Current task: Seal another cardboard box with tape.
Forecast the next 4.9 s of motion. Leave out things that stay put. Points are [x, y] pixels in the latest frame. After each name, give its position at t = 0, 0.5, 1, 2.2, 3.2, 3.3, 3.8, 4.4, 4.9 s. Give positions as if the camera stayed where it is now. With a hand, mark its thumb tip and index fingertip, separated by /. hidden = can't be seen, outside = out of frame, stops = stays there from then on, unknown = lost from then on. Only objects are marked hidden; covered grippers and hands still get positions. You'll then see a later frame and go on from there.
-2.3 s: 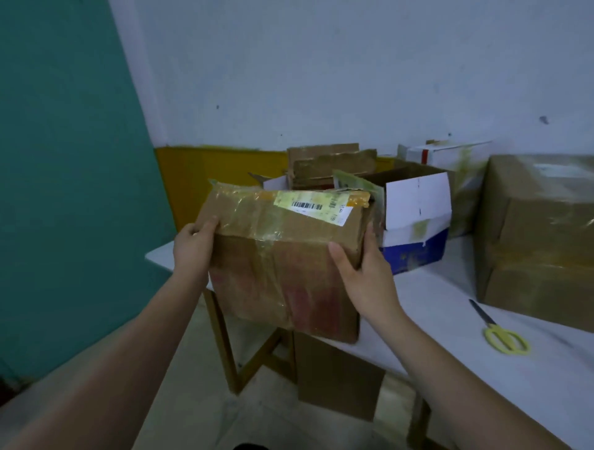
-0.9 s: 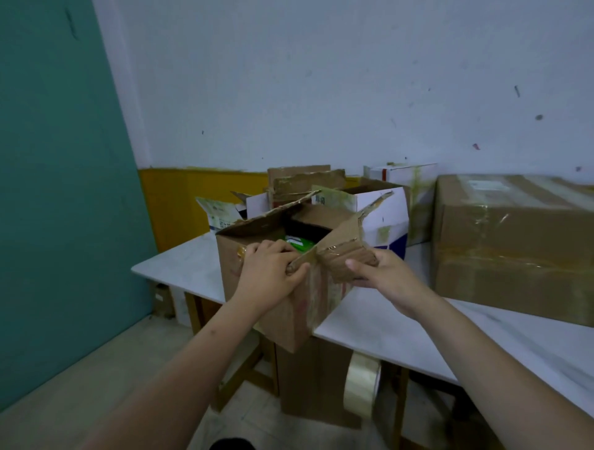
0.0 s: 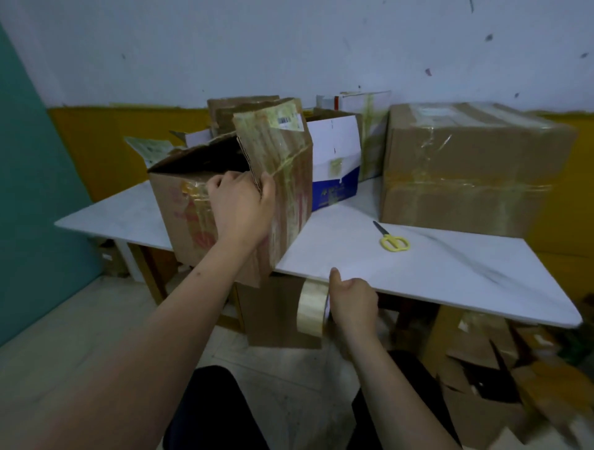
small brown cardboard box with red print and barcode label: [237, 199] [235, 205] [240, 214] [238, 207] [234, 207] [234, 210] [213, 194] [198, 192] [199, 188]
roll of clear packing tape: [314, 308] [305, 318] [341, 285] [322, 221] [318, 226] [316, 222] [263, 211] [248, 211] [251, 213]
left hand: [263, 172]/[259, 206] [278, 182]/[258, 167] [298, 205]/[290, 152] [250, 172]/[257, 173] [269, 184]/[260, 180] [267, 183]/[260, 177] [220, 174]/[219, 186] [218, 178]/[211, 196] [221, 182]/[205, 200]
right hand: [338, 268]/[336, 295] [316, 279]/[314, 283] [345, 231]/[335, 226] [284, 174]/[283, 190] [273, 175]/[282, 191] [280, 168]/[285, 190] [245, 182]/[260, 177] [219, 183]/[237, 178] [221, 186]/[238, 183]

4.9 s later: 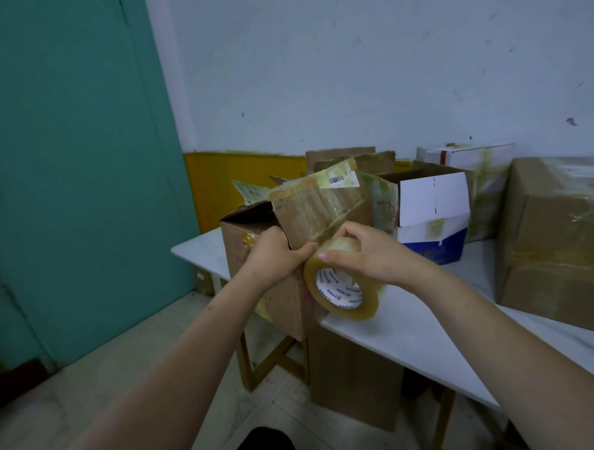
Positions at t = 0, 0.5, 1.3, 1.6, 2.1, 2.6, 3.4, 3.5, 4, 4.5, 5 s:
small brown cardboard box with red print and barcode label: [292, 246] [305, 239] [308, 243] [308, 243] [302, 243] stops
roll of clear packing tape: [342, 280] [344, 280] [352, 271] [353, 273] [352, 270] [360, 292] [362, 301] [361, 300] [367, 304] [370, 311] [360, 317]
yellow-handled scissors: [517, 330] [517, 330] [518, 331] [483, 290] [277, 196] [273, 198] [361, 251] [356, 251] [373, 251] [409, 294] [410, 300]
left hand: [314, 242]/[295, 257] [327, 232]/[312, 221] [354, 252]/[344, 258] [363, 250]/[330, 264] [354, 241]/[312, 252] [346, 262]/[334, 258] [341, 263]/[347, 264] [339, 263]/[345, 262] [354, 269]/[360, 268] [356, 269]/[364, 268] [348, 270]/[356, 272]
right hand: [317, 252]/[333, 248] [333, 248]/[345, 238] [513, 330]/[541, 342] [477, 289]/[487, 308] [285, 202]/[290, 204] [281, 204]/[283, 204] [368, 262]/[374, 264] [357, 266]/[370, 263] [375, 255]/[383, 259] [418, 297]/[426, 298] [303, 199]/[295, 197]

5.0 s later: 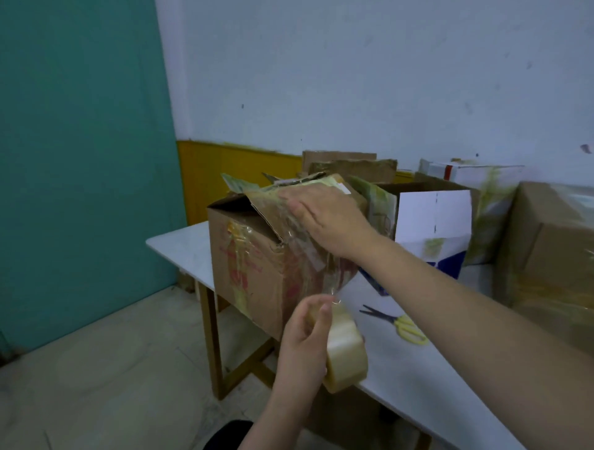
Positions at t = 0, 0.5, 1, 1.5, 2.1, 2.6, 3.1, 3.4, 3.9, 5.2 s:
small brown cardboard box with red print and barcode label: [283, 252] [283, 256] [280, 253] [276, 254] [279, 252] [262, 252] [273, 243] [270, 241] [258, 236] [259, 226]
roll of clear packing tape: [339, 348] [337, 349] [334, 349] [336, 349] [272, 354] [161, 320] [197, 268] [220, 284] [210, 291] [224, 256]
left hand: [331, 290]/[340, 293] [324, 305]/[334, 301] [319, 306]/[330, 302] [322, 305]/[332, 301] [257, 298]/[278, 300] [153, 264]/[169, 264] [194, 216]/[213, 216] [219, 237]/[233, 237] [218, 237]/[231, 243] [231, 209]/[229, 212]
right hand: [288, 200]/[280, 198] [289, 260]/[296, 217] [295, 235]/[281, 212] [243, 194]/[245, 200] [296, 240]/[306, 226] [215, 231]/[213, 229] [230, 239]/[246, 225] [220, 212]/[256, 220] [190, 225]/[168, 213] [219, 185]/[229, 189]

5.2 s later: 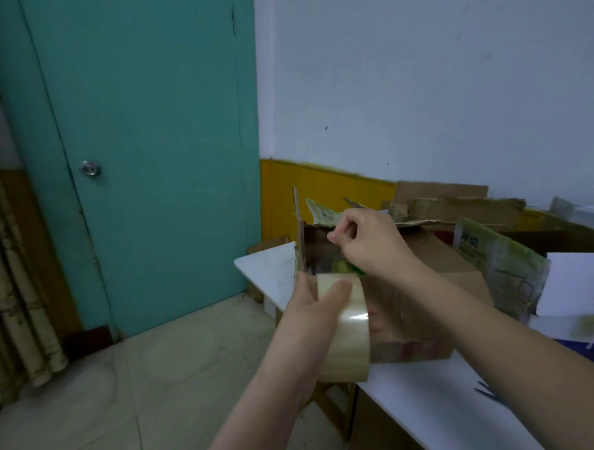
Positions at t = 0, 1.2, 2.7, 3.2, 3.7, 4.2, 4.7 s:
roll of clear packing tape: [342, 328] [333, 359] [342, 414] [347, 399] [354, 378] [349, 374] [377, 360]
yellow-handled scissors: [492, 394] [492, 394] [492, 394] [492, 394] [492, 394] [492, 394] [535, 429]
left hand: [357, 279]/[343, 270] [335, 305]/[322, 297] [334, 352]/[339, 359] [348, 353]/[353, 340] [356, 339]/[365, 334] [361, 341]/[363, 330] [393, 329]/[396, 318]
right hand: [328, 234]/[340, 241] [316, 252]/[325, 243] [308, 273]/[306, 276] [308, 267]/[312, 278] [350, 293]/[347, 260] [527, 371]/[533, 386] [537, 436]/outside

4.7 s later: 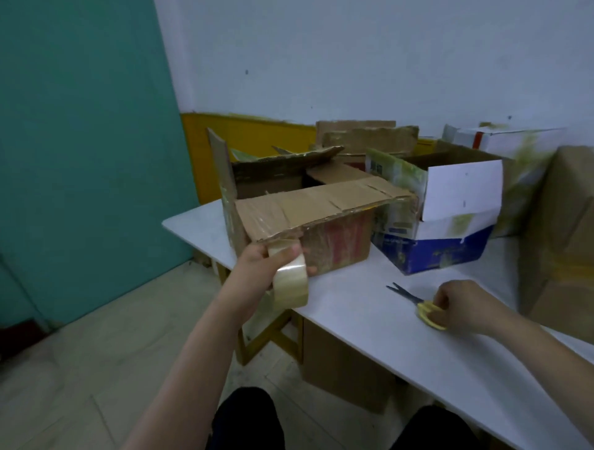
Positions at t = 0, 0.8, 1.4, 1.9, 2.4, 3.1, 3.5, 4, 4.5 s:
roll of clear packing tape: [289, 275] [285, 271] [283, 259] [293, 294] [298, 306] [401, 305] [447, 307] [402, 311] [334, 380]
yellow-handled scissors: [420, 305] [299, 190] [357, 233] [311, 240] [318, 250] [456, 309] [464, 317] stops
left hand: [300, 245]/[304, 237] [297, 236]/[298, 231] [309, 231]/[287, 214] [301, 261]/[288, 238] [304, 261]/[297, 250] [403, 268]/[404, 263] [435, 257]/[456, 269] [402, 283]/[414, 259] [357, 310]/[325, 263]
right hand: [420, 310]/[441, 314] [318, 200]/[315, 189] [350, 258]/[382, 252] [298, 260]/[329, 256] [317, 267]/[339, 260] [480, 318]/[474, 313] [428, 255]/[429, 258] [395, 250]/[402, 250] [348, 290]/[353, 301]

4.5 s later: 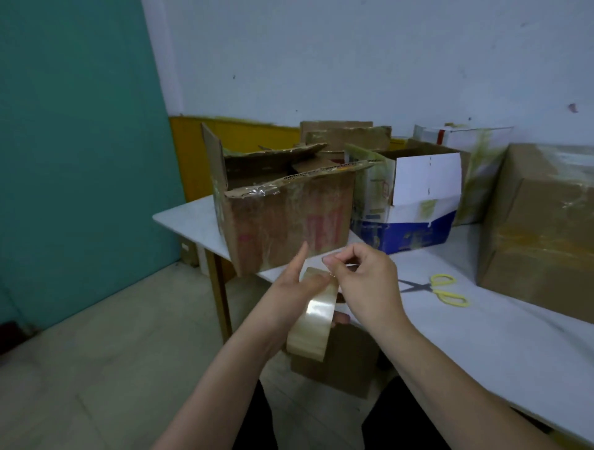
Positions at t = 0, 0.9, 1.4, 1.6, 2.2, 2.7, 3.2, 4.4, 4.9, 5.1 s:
roll of clear packing tape: [313, 315] [324, 346] stops
left hand: [334, 270]/[307, 236] [336, 293]/[306, 272] [306, 271]/[282, 269] [232, 204]/[212, 191] [242, 173]/[250, 170] [206, 140]/[221, 158] [216, 170]/[201, 149] [237, 147]/[223, 163] [239, 169]/[238, 170] [240, 169]/[241, 165]
right hand: [326, 256]/[330, 265] [340, 291]/[353, 288] [345, 269]/[361, 252] [293, 202]/[307, 166] [248, 156]/[243, 160] [256, 161]/[236, 156] [276, 175]/[267, 157] [271, 105]/[281, 132] [286, 169]/[279, 166] [298, 156]/[297, 165]

